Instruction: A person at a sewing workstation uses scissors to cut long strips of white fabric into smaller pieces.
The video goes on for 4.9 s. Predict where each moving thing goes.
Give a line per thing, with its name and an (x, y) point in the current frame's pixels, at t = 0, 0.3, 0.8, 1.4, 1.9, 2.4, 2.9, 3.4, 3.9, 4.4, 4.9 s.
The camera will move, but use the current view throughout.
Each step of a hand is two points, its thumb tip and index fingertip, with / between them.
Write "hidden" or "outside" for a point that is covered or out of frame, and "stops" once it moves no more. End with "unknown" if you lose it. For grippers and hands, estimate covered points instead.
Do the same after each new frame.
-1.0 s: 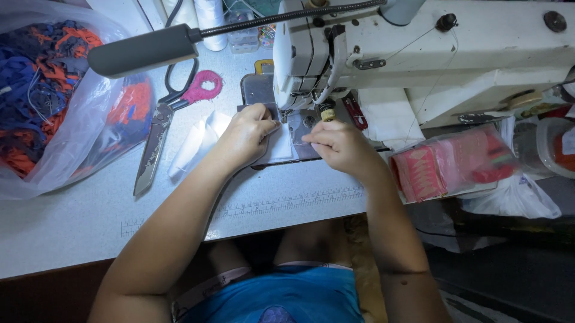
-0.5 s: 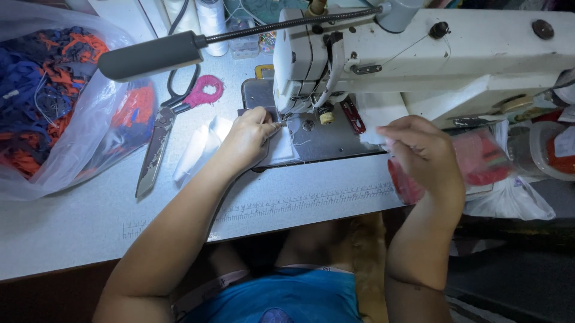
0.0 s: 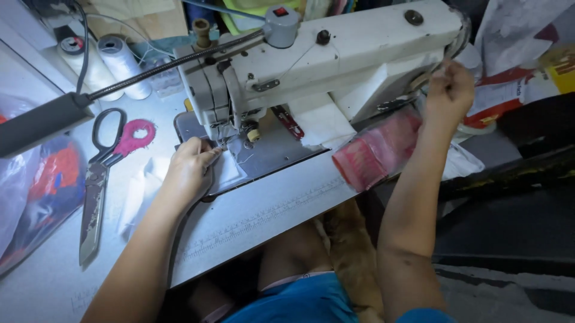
white fabric piece: (160, 178) (162, 183) (158, 182) (155, 184) (152, 192) (156, 191) (158, 189) (157, 188) (158, 185) (160, 180) (156, 165)
left hand: (216, 156)/(215, 153) (217, 157)/(221, 150) (220, 157)/(216, 161) (221, 173)/(217, 167) (225, 179)/(222, 180) (231, 184)/(225, 185) (227, 181)/(228, 184) (224, 182)/(228, 185) (227, 179)/(228, 182) (225, 168)/(225, 171) (215, 153)/(218, 156)
right hand: (441, 71)/(448, 59) (472, 12)/(460, 19) (482, 47)/(477, 38) (453, 46)/(477, 36) (243, 203)/(236, 186) (239, 208)/(241, 195) (252, 194)/(238, 186) (252, 195)/(237, 184) (250, 195)/(237, 181) (250, 183)/(237, 168) (246, 177)/(232, 162)

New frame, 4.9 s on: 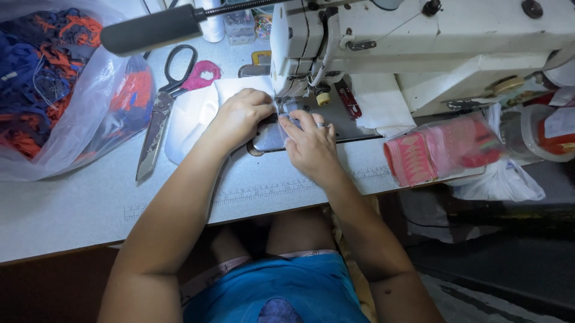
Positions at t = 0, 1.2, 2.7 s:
white fabric piece: (211, 108) (186, 120) (179, 166)
sewing machine handwheel: outside outside (571, 25)
left hand: (268, 110)/(269, 114) (242, 91)/(237, 84) (233, 151)/(236, 151)
right hand: (292, 142)/(281, 123) (475, 97)/(481, 77) (542, 73)/(567, 28)

